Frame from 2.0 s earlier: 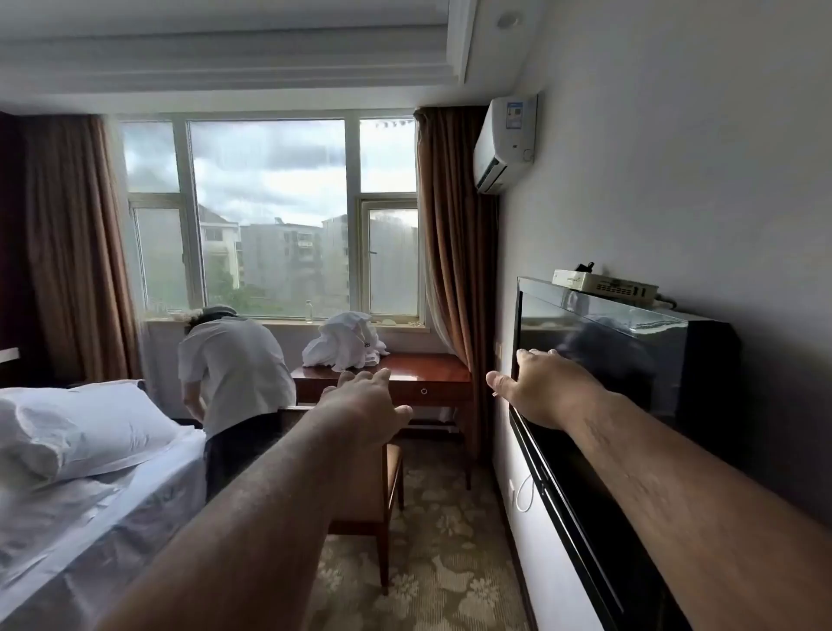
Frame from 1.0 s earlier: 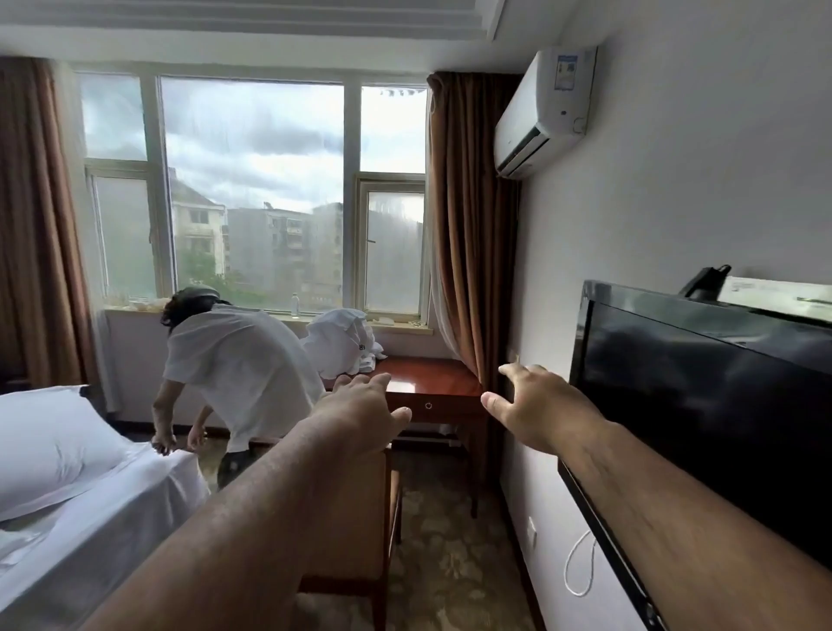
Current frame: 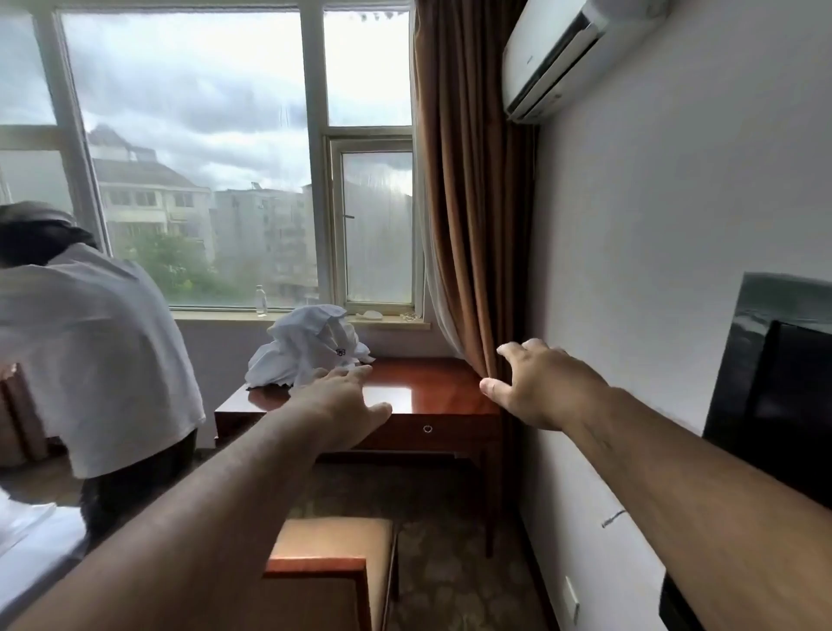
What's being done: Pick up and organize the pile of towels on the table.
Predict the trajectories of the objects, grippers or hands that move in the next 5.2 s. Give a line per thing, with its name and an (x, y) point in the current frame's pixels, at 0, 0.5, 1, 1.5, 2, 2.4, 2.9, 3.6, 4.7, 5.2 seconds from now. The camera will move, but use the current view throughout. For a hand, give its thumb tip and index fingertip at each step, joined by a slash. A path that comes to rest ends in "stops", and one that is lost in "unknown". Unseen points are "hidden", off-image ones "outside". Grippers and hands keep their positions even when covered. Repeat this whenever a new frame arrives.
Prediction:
bunch of white towels with flower logos: (312, 338) (312, 338) (312, 338) (312, 338) (312, 338) (312, 338) (312, 338) (314, 333) (330, 340) (393, 337)
left hand: (390, 400)/(367, 357) (421, 350)/(406, 324) (376, 330)/(366, 312) (361, 322)/(349, 311) (379, 312)/(369, 306) (384, 316)/(373, 310) (359, 323)/(347, 318) (331, 321)/(313, 308) (341, 311)/(327, 321) (395, 312)/(385, 323)
right hand: (480, 376)/(501, 342) (476, 341)/(493, 324) (421, 318)/(434, 307) (401, 309)/(409, 303) (415, 306)/(419, 302) (411, 309)/(414, 308) (385, 317)/(389, 317) (349, 322)/(358, 323) (351, 317)/(351, 322) (411, 320)/(410, 320)

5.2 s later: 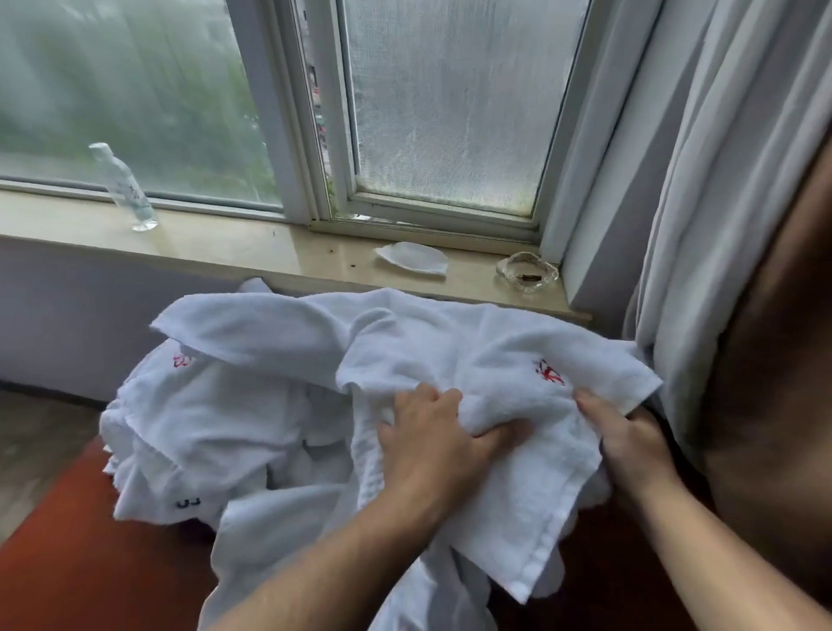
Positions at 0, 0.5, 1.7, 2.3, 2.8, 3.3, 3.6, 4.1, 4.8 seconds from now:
bunch of white towels with flower logos: (487, 410) (565, 429) (506, 427) (535, 409) stops
bunch of white towels with red flower logo: (214, 429) (214, 429) (214, 429) (214, 429) (233, 382) (249, 389) (235, 402) (245, 410) (329, 381)
left hand: (527, 418)/(469, 423) (550, 379)/(516, 384) (444, 423)/(434, 372) (260, 388)/(196, 334) (225, 371)/(180, 341) (218, 381)/(195, 359) (199, 394)/(160, 375) (189, 387)/(177, 385) (250, 370)/(260, 359)
right hand: (574, 395)/(569, 389) (633, 381)/(646, 386) (521, 407)/(555, 393) (299, 348)/(360, 334) (254, 359)/(332, 329) (286, 383)/(301, 354) (248, 384)/(310, 342) (250, 390)/(307, 351) (337, 362)/(359, 345)

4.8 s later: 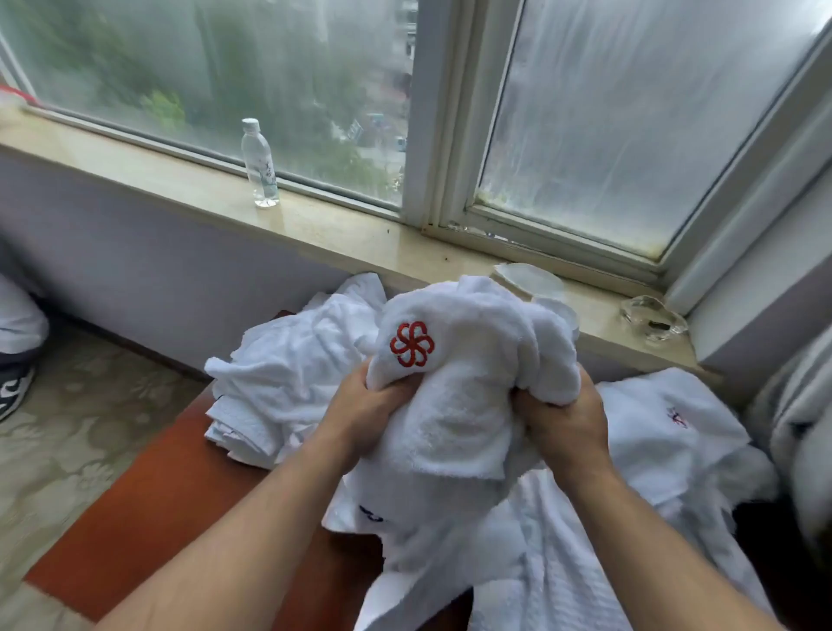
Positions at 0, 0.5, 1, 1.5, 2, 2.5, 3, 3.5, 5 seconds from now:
bunch of white towels with red flower logo: (462, 397) (736, 466) (636, 475) (619, 467) (783, 562) stops
crumpled white towel: (299, 364) (299, 364) (299, 364) (299, 364) (299, 364) (299, 364) (360, 391) (363, 395) (685, 533)
left hand: (423, 377)/(418, 365) (750, 434)/(707, 413) (659, 468)/(605, 401) (632, 441)/(583, 385) (423, 394)/(406, 378) (353, 381)/(299, 342) (335, 370)/(295, 348) (338, 390)/(331, 375) (671, 474)/(599, 471)
right hand: (508, 386)/(525, 372) outside (678, 443)/(758, 439) (649, 422)/(724, 419) (515, 397)/(526, 376) (400, 375)/(449, 384) (400, 391)/(419, 388) (389, 405)/(407, 391) outside

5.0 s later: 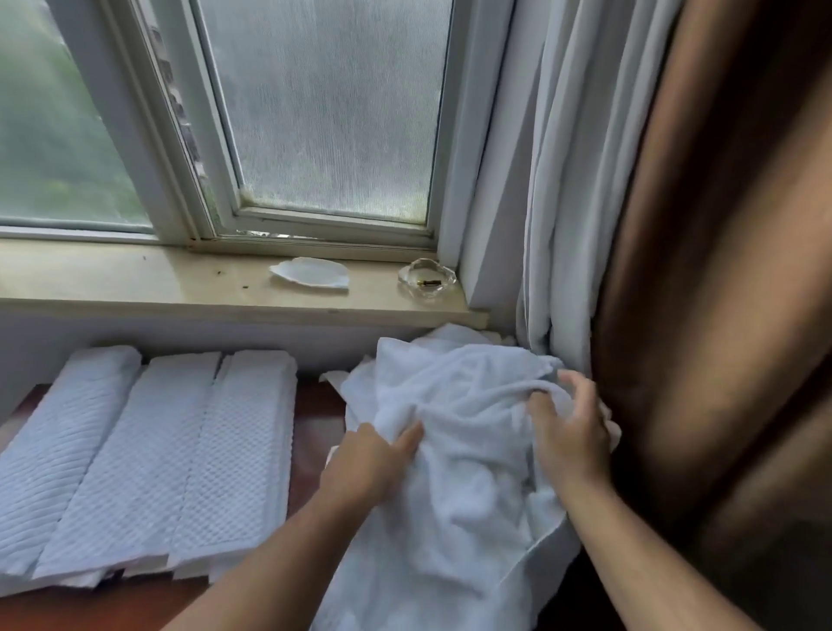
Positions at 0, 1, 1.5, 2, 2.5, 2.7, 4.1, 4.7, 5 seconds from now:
crumpled white towel: (462, 462) (422, 431) (412, 450) (430, 457) (411, 441) (411, 442) (374, 596) (383, 532) (388, 544)
left hand: (423, 419)/(387, 437) (401, 434)/(384, 368) (369, 433)/(357, 386) (371, 442)/(344, 382) (375, 438)/(377, 420) (377, 438)/(370, 442) outside/(309, 623) (348, 582)/(343, 526) (310, 624)/(315, 593)
right hand: (537, 388)/(554, 377) (434, 367)/(456, 365) (445, 402)/(480, 373) (487, 405)/(506, 367) (418, 442)/(429, 430) (411, 459)/(422, 442) outside (367, 586)/(374, 559) (417, 580)/(399, 564)

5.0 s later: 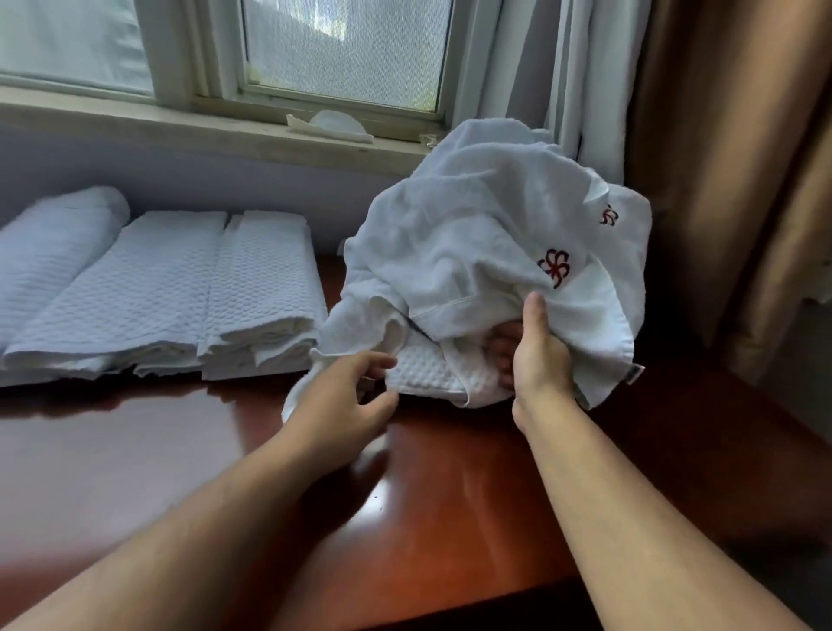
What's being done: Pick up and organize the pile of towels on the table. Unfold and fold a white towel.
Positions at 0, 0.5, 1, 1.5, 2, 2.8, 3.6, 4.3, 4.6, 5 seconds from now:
crumpled white towel: (487, 267) (498, 282) (517, 309) (497, 362) (502, 391) (423, 378) (396, 490) (353, 462) (322, 476) (319, 476)
left hand: (396, 389)/(397, 358) (438, 340)/(431, 318) (474, 348)/(453, 325) (470, 337)/(449, 364) (401, 440)/(401, 342) (358, 271)/(312, 276) (343, 435)/(341, 399) (227, 480)/(240, 444) (172, 449)/(197, 415) (222, 547)/(217, 427)
right hand: (528, 291)/(490, 316) (511, 346)/(536, 286) (586, 297)/(544, 311) (487, 388)/(512, 313) (557, 347)/(534, 356) (449, 373)/(465, 354) (453, 432)/(471, 409) (425, 470)/(421, 456) (395, 453)/(397, 427) (394, 462)/(411, 420)

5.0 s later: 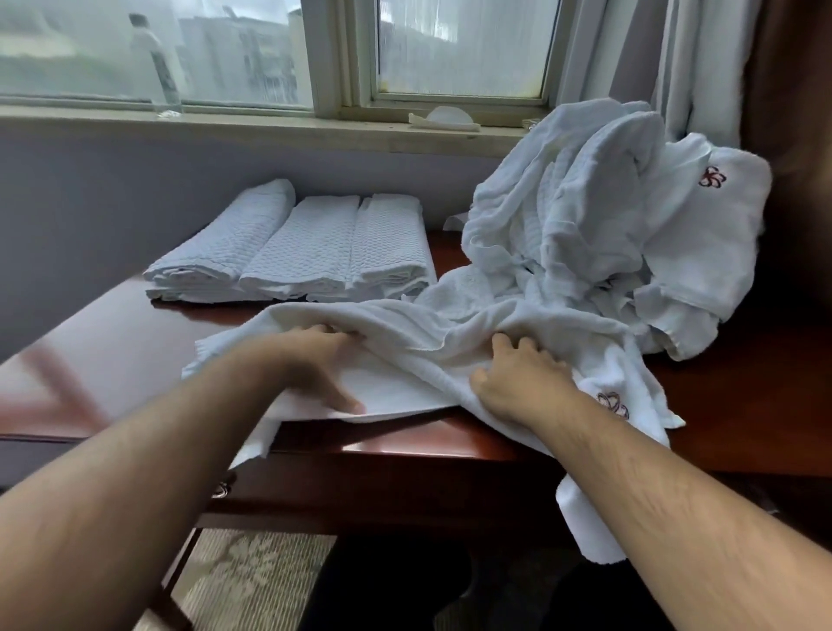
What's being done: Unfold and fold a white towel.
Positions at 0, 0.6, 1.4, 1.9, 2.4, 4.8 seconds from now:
crumpled white towel: (429, 364) (424, 368) (440, 387) (420, 392) (445, 404) (516, 370)
left hand: (364, 403)/(358, 336) (414, 350)/(404, 313) (428, 419)/(419, 324) (389, 447)/(384, 329) (470, 359)/(483, 359) (537, 315)/(527, 290)
right hand: (484, 369)/(500, 347) (470, 363)/(466, 304) (488, 371)/(519, 360) (475, 367)/(497, 334) (506, 353)/(506, 350) (580, 314)/(590, 314)

